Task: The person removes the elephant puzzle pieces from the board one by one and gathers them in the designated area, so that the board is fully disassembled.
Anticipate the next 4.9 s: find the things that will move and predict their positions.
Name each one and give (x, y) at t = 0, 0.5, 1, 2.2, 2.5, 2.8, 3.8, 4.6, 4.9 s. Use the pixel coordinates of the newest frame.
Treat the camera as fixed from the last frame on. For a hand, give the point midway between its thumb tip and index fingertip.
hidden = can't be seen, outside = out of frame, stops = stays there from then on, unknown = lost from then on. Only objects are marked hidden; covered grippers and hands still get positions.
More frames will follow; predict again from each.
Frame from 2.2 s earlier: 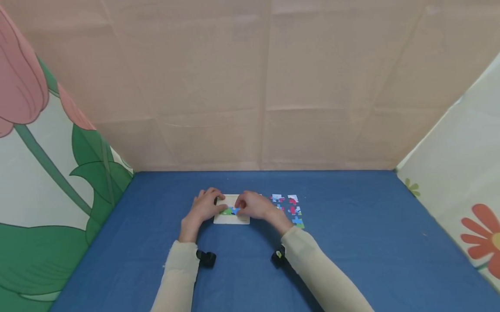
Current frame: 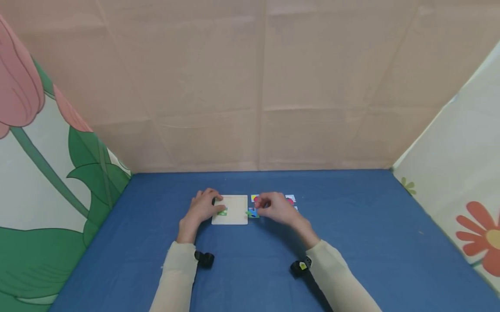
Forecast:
blue and green puzzle piece: (253, 213) (261, 214) (268, 216) (278, 225) stops
right hand: (265, 211) (274, 212) (281, 213) (293, 221) (293, 220) (290, 219) (264, 211) (244, 207) (239, 208)

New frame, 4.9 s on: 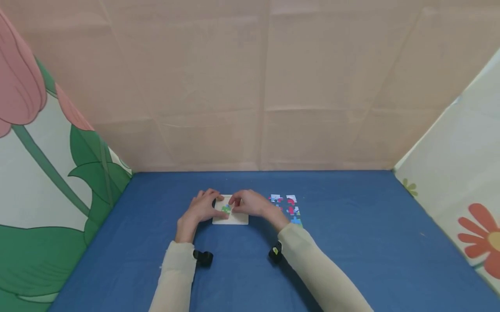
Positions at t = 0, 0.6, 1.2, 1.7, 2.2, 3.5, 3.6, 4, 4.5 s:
light green puzzle piece: (226, 209) (225, 209) (227, 209) (228, 210) (230, 210) (242, 212) (245, 213) (251, 216) (258, 220)
right hand: (240, 208) (235, 209) (238, 210) (239, 208) (241, 210) (253, 207) (254, 208) (261, 211) (266, 216)

